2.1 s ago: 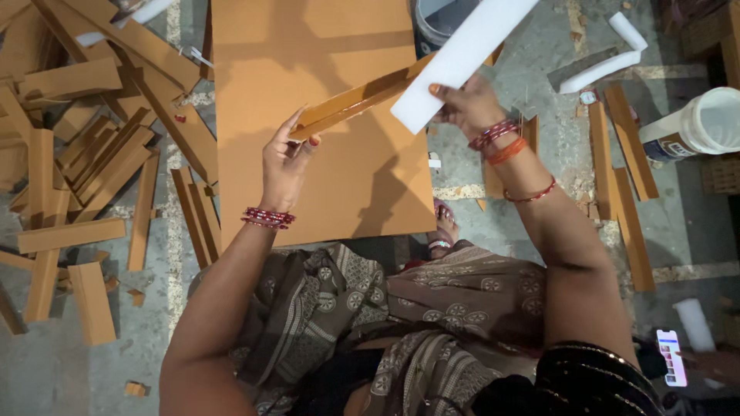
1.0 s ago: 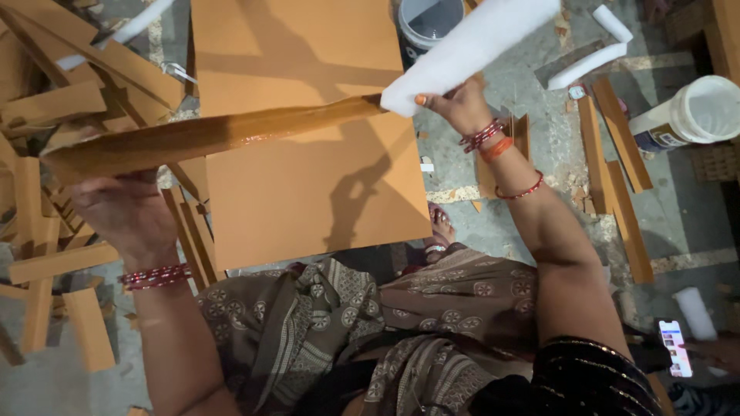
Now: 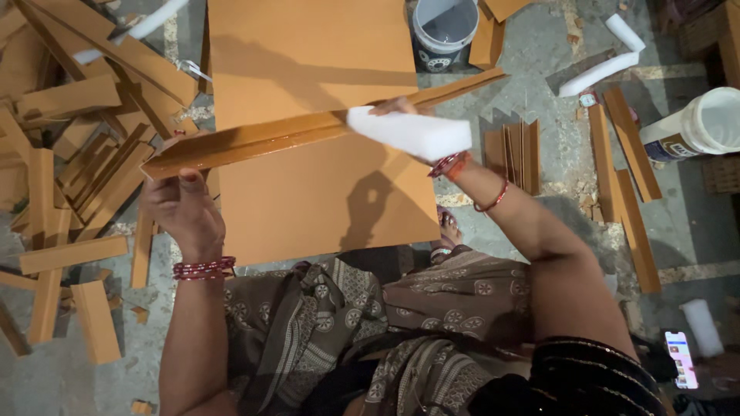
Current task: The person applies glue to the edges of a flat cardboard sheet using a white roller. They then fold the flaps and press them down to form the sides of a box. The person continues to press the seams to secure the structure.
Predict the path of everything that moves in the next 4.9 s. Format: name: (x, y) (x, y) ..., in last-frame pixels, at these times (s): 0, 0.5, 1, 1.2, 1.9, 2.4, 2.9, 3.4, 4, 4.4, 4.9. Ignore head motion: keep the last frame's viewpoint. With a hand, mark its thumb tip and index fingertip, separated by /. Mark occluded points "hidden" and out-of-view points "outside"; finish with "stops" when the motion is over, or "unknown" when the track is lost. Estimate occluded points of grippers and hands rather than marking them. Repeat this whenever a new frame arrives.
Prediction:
white foam applicator strip: (410, 133) (456, 68) (437, 60) (393, 66) (423, 100) (456, 59) outside (425, 15) (442, 22) (462, 7) (513, 63)
long glossy cardboard angle strip: (318, 126) (314, 134) (244, 134) (239, 166) (247, 156) (267, 135) (287, 120) (300, 132) (294, 131) (296, 117) (292, 128)
left hand: (188, 173)/(181, 145) (288, 168)/(259, 128) (274, 148)/(264, 122) (281, 143)/(303, 131) (309, 153)/(301, 125) (289, 143)/(277, 120) (296, 135)/(290, 107) (255, 155)/(245, 129) (255, 156)/(247, 130) (276, 135)/(270, 114) (277, 145)/(273, 123)
right hand: (379, 131)/(378, 116) (432, 103)/(437, 93) (395, 115)/(396, 99) (362, 132)/(359, 113) (395, 124)/(393, 106) (435, 79)/(436, 67) (476, 7)/outside (429, 37)/(436, 26) (430, 47)/(447, 40) (445, 32)/(459, 24) (510, 71)/(503, 64)

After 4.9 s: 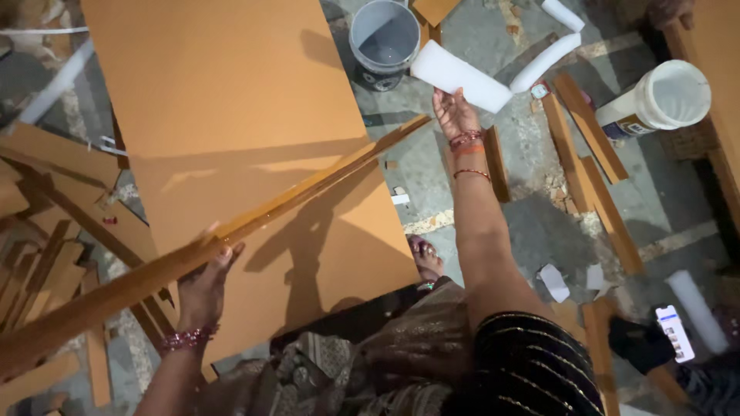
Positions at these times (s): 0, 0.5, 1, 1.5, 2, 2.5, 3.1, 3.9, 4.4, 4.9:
white foam applicator strip: (460, 77) (467, 106) (444, 126) (433, 108) (447, 93) (440, 90) (456, 87) (431, 101) (397, 118) (425, 105)
long glossy cardboard angle strip: (237, 229) (265, 224) (258, 230) (252, 240) (233, 269) (237, 267) (240, 254) (260, 250) (252, 258) (235, 254)
left hand: (224, 255)/(214, 229) (270, 242)/(256, 215) (279, 241)/(267, 212) (276, 249)/(264, 223) (288, 257)/(272, 231) (290, 256)/(273, 231) (280, 250)/(267, 228) (296, 244)/(284, 225) (302, 244)/(286, 224) (281, 250)/(275, 240)
right hand: (459, 87)/(450, 79) (452, 119)/(449, 106) (435, 141)/(430, 129) (430, 127)/(437, 117) (434, 125)/(448, 113) (428, 129)/(445, 111) (433, 118)/(439, 113) (407, 135)/(410, 134) (377, 162)/(379, 152) (410, 130)/(405, 129)

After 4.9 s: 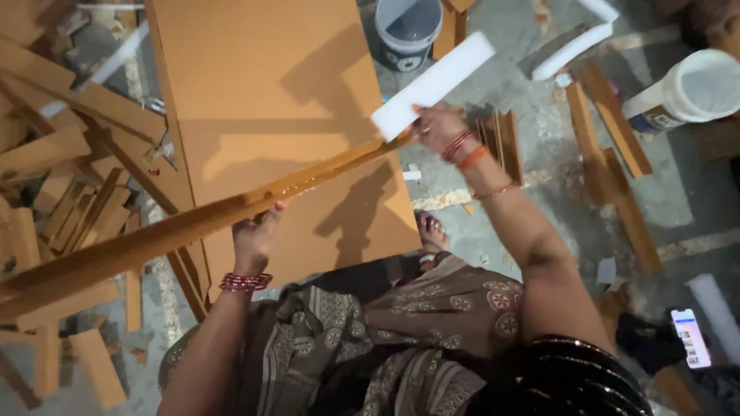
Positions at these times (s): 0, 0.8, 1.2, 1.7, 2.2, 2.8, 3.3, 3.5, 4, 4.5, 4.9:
white foam applicator strip: (432, 86) (425, 95) (376, 109) (415, 96) (419, 123) (479, 92) (483, 100) (491, 98) (471, 77) (447, 76) (396, 109)
long glossy cardboard angle strip: (237, 208) (247, 213) (243, 218) (231, 202) (230, 198) (272, 232) (314, 263) (297, 253) (339, 186) (326, 189) (324, 190)
left hand: (279, 209)/(274, 200) (297, 206)/(284, 186) (299, 211)/(287, 191) (273, 197)/(270, 194) (260, 196)/(250, 178) (295, 232)/(298, 221) (284, 206)/(284, 196) (239, 184)/(238, 169) (247, 191)/(249, 189) (322, 215)/(325, 219) (314, 212)/(321, 209)
right hand: (415, 109)/(412, 109) (402, 135)/(407, 128) (353, 159)/(356, 151) (414, 110)/(406, 116) (406, 145)/(405, 144) (477, 98)/(463, 101) (475, 107)/(468, 112) (483, 103)/(474, 108) (467, 83)/(454, 87) (444, 83)/(430, 89) (391, 131)/(389, 132)

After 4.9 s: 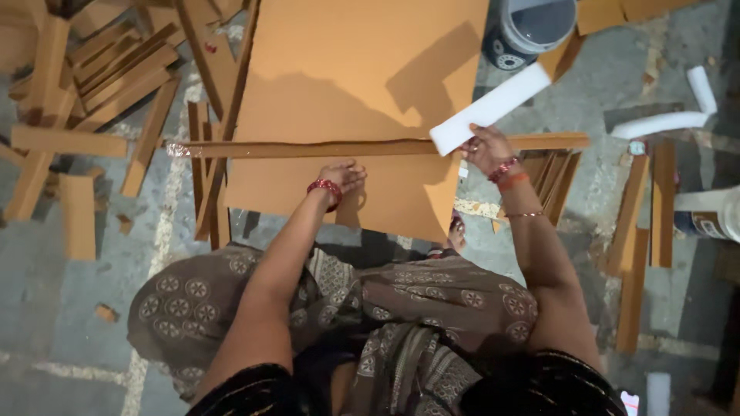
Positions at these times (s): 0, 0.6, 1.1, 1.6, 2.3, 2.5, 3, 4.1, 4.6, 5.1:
white foam applicator strip: (490, 109) (484, 104) (454, 99) (419, 104) (397, 111) (389, 117) (393, 120) stops
long glossy cardboard angle strip: (376, 148) (381, 137) (376, 140) (373, 142) (371, 137) (368, 138) (373, 135) (376, 139) (372, 138) (376, 128)
left hand: (350, 163)/(357, 162) (358, 159)/(351, 147) (365, 161)/(362, 151) (369, 159)/(366, 148) (376, 157)/(371, 144) (378, 157)/(371, 138) (383, 154)/(376, 138) (386, 160)/(382, 145) (381, 152)/(370, 145) (381, 148)/(389, 147)
right hand: (474, 127)/(469, 127) (463, 124)/(463, 120) (441, 123)/(440, 118) (414, 136)/(416, 132) (400, 144)/(403, 136) (394, 148)/(397, 141) (399, 151)/(403, 147) stops

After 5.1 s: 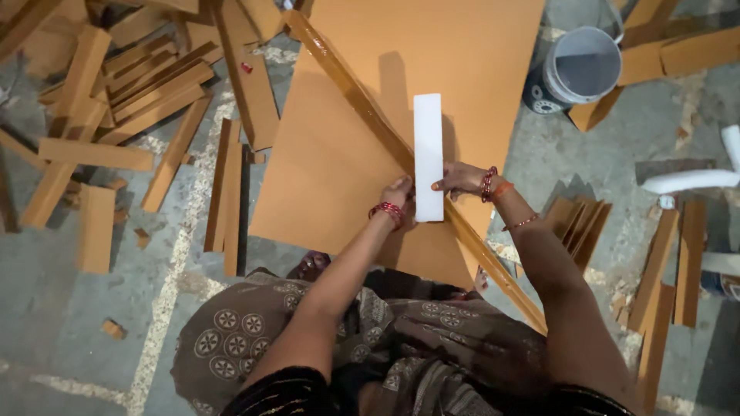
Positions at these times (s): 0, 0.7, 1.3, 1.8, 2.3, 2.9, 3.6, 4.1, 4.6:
white foam applicator strip: (429, 157) (453, 155) (651, 132) (572, 136) (522, 135) (534, 142) (552, 166) (555, 173) (546, 175)
long glossy cardboard angle strip: (407, 159) (412, 161) (372, 81) (366, 113) (361, 144) (382, 168) (418, 169) (419, 176) (414, 170)
left hand: (408, 178)/(416, 178) (424, 185)/(419, 183) (408, 127)/(406, 107) (411, 147)/(408, 110) (389, 163)/(381, 132) (404, 178)/(398, 150) (415, 178)/(410, 151) (419, 190)/(418, 161) (421, 181)/(411, 153)
right hand: (433, 188)/(428, 179) (455, 189)/(448, 180) (590, 149)/(591, 134) (520, 163)/(529, 150) (484, 167)/(503, 151) (510, 168)/(531, 161) (520, 179)/(542, 181) (518, 178)/(540, 185) (507, 185)/(513, 182)

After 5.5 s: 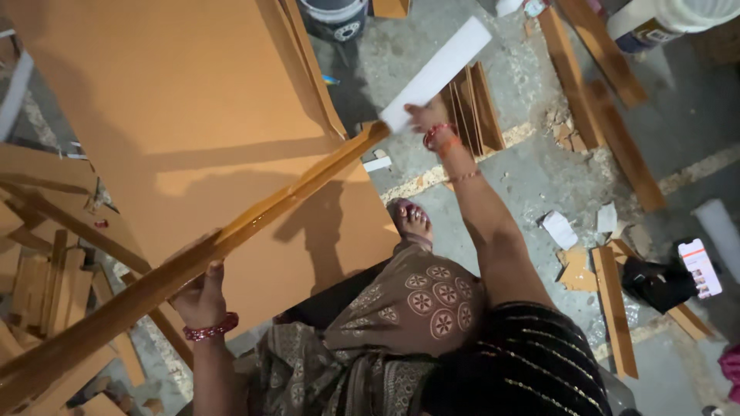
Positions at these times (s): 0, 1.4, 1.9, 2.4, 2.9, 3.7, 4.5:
white foam applicator strip: (436, 74) (421, 81) (427, 87) (464, 40) (428, 47) (454, 71) (421, 77)
long glossy cardboard angle strip: (214, 248) (231, 241) (232, 249) (252, 257) (271, 233) (245, 232) (215, 243)
left hand: (216, 263)/(195, 251) (232, 255)/(207, 239) (242, 265)/(218, 246) (258, 276)/(245, 254) (262, 276)/(254, 252) (243, 248)/(221, 233) (244, 239)/(218, 223)
right hand: (406, 109)/(414, 100) (398, 112)/(398, 112) (395, 115)/(400, 112) (426, 81)/(433, 72) (412, 84)/(420, 66) (423, 98)/(432, 94) (391, 117)/(394, 113)

